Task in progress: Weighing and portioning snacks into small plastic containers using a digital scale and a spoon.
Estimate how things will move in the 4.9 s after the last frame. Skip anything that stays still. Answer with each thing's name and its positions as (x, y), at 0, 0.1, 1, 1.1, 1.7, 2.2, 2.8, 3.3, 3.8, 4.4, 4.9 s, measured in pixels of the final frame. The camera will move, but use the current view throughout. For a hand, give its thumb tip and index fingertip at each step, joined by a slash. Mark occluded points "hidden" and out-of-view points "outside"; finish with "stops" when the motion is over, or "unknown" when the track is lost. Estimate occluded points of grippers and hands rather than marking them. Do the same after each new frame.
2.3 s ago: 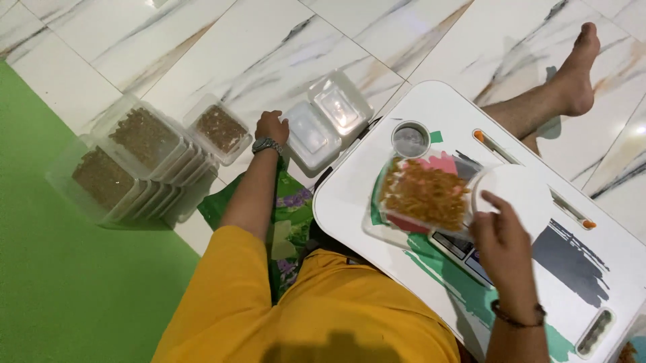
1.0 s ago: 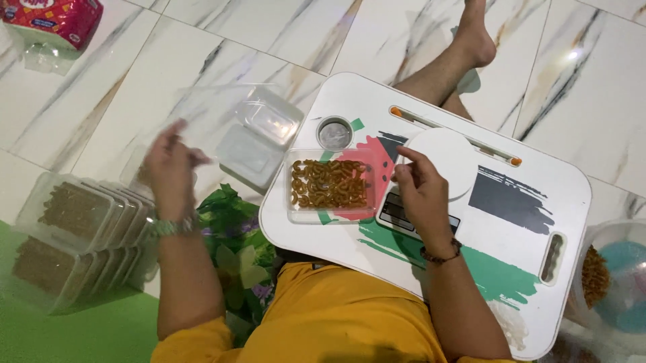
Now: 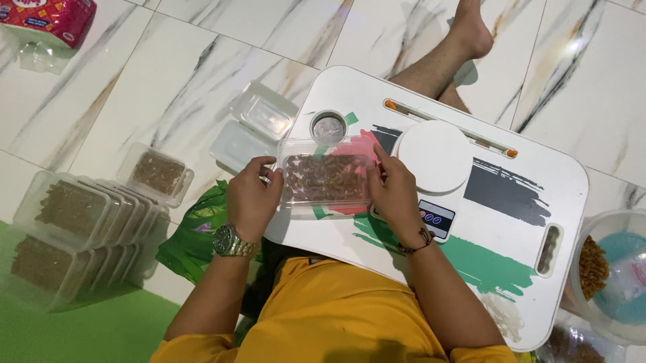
clear plastic container with snacks: (325, 182) (325, 182) (328, 183) (328, 183) (323, 184) (334, 156) (308, 141) (194, 133) (152, 166) (150, 163) (148, 172)
clear plastic lid: (325, 173) (325, 174) (328, 177) (328, 177) (322, 180) (333, 151) (305, 135) (187, 129) (146, 164) (145, 162) (146, 171)
left hand: (278, 172)/(273, 163) (279, 172)/(272, 162) (282, 183)/(276, 164) (283, 183)/(276, 163) (274, 180)/(276, 162) (274, 160)/(264, 144) (320, 188)/(285, 162) (200, 161)/(189, 160) (161, 186)/(162, 180) (167, 189)/(171, 187) (235, 144)/(229, 139)
right hand: (373, 168)/(377, 146) (373, 168)/(376, 147) (378, 172)/(378, 157) (379, 172)/(378, 158) (373, 174)/(373, 166) (386, 169)/(396, 141) (366, 179)/(383, 146) (365, 179)/(368, 154) (352, 177)/(351, 162) (355, 178)/(352, 165) (359, 182)/(354, 168)

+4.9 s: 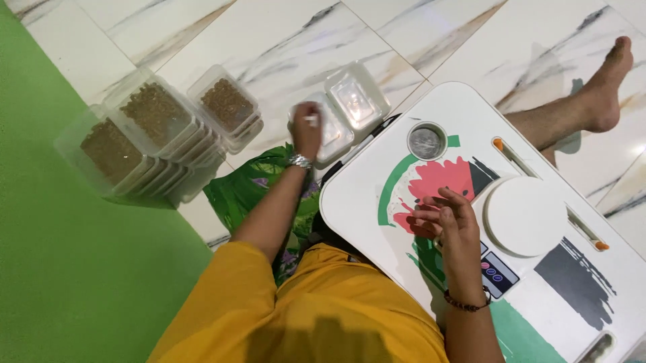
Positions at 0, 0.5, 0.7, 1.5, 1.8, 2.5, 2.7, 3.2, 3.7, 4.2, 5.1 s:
clear plastic container: (357, 95) (358, 96) (358, 96) (411, 75) (521, 206) (551, 214) (549, 214) (538, 209) stops
orange plastic spoon: hidden hidden hidden hidden hidden hidden hidden hidden hidden (583, 358) (615, 349)
left hand: (316, 115)/(313, 107) (362, 133)/(358, 132) (361, 128)/(358, 127) (365, 83)/(373, 86) (458, 154)/(476, 161) (500, 176)/(501, 169) (494, 177)/(492, 179) (483, 153)/(486, 158) (466, 148)/(472, 153) (458, 134)/(460, 137) (462, 142)/(468, 146)
right hand: (447, 208)/(441, 191) (452, 210)/(446, 191) (453, 210)/(446, 191) (492, 219)/(483, 193) (616, 270)/(608, 220) (548, 261)/(569, 264) (548, 263)/(568, 265) (582, 288)/(612, 284) outside outside outside

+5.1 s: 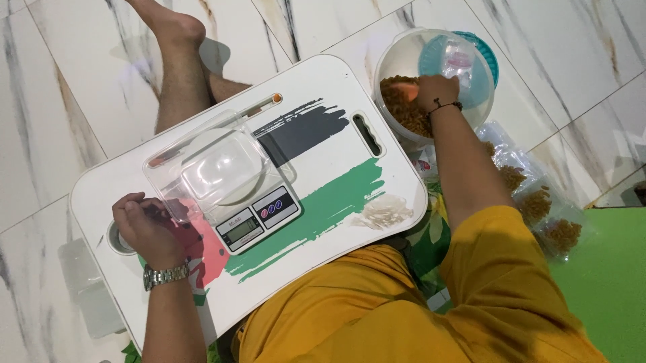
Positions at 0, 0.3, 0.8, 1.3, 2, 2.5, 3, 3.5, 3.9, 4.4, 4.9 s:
orange plastic spoon: (406, 91) (405, 110) (415, 93) (417, 84) (249, 136) (231, 145) (216, 142) (206, 155) (294, 79) (421, 107) (411, 129)
left hand: (128, 206)/(141, 195) (127, 208)/(138, 197) (125, 207)/(137, 197) (127, 203)/(138, 193) (142, 194)/(155, 189) (140, 195)/(158, 189) (138, 196)/(155, 191) (136, 196)/(154, 190) (140, 197)/(153, 190) (122, 207)/(134, 197) (121, 208)/(133, 198)
right hand: (427, 94)/(426, 93) (426, 106)/(432, 113) (436, 93)/(432, 96) (444, 76)/(438, 81) (282, 118)/(272, 116) (260, 130)/(255, 126) (248, 131)/(237, 124) (242, 140)/(227, 137) (333, 89)/(321, 79) (444, 97)/(444, 99) (426, 126)/(434, 128)

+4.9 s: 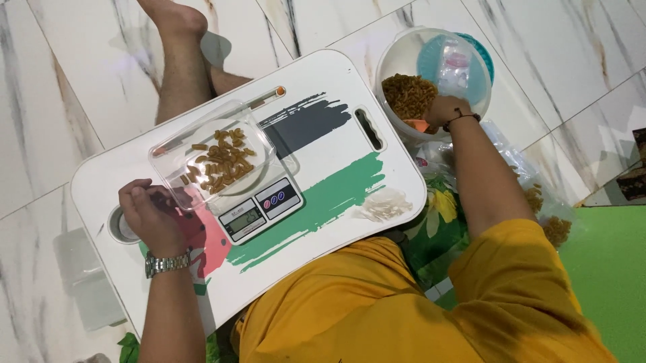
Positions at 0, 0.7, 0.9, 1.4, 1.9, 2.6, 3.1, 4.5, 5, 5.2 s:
orange plastic spoon: (417, 125) (421, 84) (426, 80) (385, 61) (251, 130) (240, 137) (240, 132) stops
left hand: (134, 191)/(146, 182) (136, 189)/(147, 184) (136, 188)/(148, 184) (150, 180)/(165, 174) stops
right hand: (432, 122)/(439, 124) (448, 80)/(444, 88) (452, 81)/(449, 86) (424, 62)/(412, 58) (287, 114)/(279, 113) (271, 123)/(269, 114) (273, 118)/(271, 109) stops

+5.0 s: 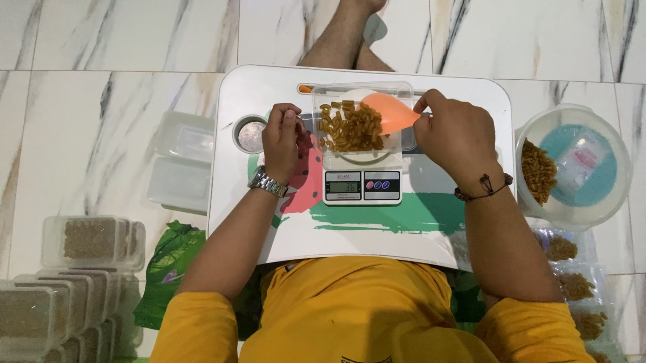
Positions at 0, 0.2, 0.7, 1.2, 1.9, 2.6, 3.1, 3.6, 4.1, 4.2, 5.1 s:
orange plastic spoon: (391, 113) (391, 115) (396, 116) (401, 113) (394, 112) (394, 114) (395, 107) (431, 80) (567, 117) (571, 130) (524, 174)
right hand: (432, 121)/(429, 110) (435, 121)/(432, 110) (439, 126)/(435, 115) (445, 124)/(441, 114) (435, 119)/(433, 109) (436, 121)/(433, 111) (432, 114)/(426, 101) (469, 96)/(463, 83) (585, 148)/(589, 136) (588, 161)/(591, 149) (541, 171)/(535, 190)

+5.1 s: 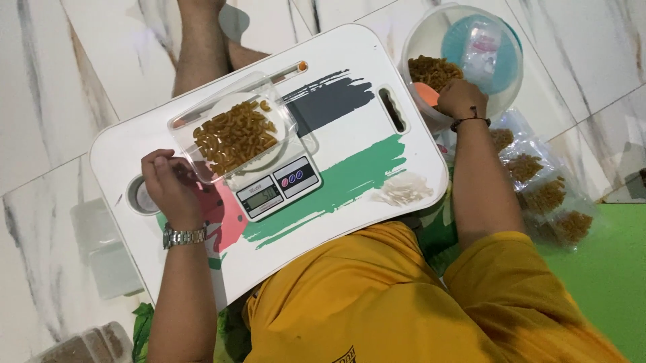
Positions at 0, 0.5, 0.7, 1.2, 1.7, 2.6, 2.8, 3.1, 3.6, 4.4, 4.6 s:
clear plastic container: (234, 129) (234, 129) (234, 129) (231, 130) (170, 219) (171, 234) (171, 234) (171, 234) (174, 235) (179, 233) (183, 233)
clear plastic lid: (115, 270) (115, 270) (115, 270) (115, 270) (115, 270) (123, 258) (118, 256) (64, 285) (156, 238) (162, 237) (166, 236)
orange plastic spoon: (428, 96) (430, 97) (426, 107) (409, 147) stops
left hand: (155, 158)/(168, 154) (165, 158)/(177, 152) (162, 156)/(175, 150) outside/(8, 203) (75, 287)/(68, 291) (96, 276)/(84, 278) (86, 282)/(74, 278) (17, 335)/outside (139, 288)/(106, 277) (132, 280)/(116, 278) (136, 279)/(123, 275)
right hand: (444, 84)/(448, 104) (433, 84)/(429, 75) (394, 61)/(388, 55) (283, 113)/(277, 102) (212, 181)/(200, 166) (197, 193)/(190, 177) (202, 184)/(189, 173) (204, 181)/(190, 173) (200, 196)/(180, 182) (198, 198)/(185, 184) (199, 198)/(193, 188)

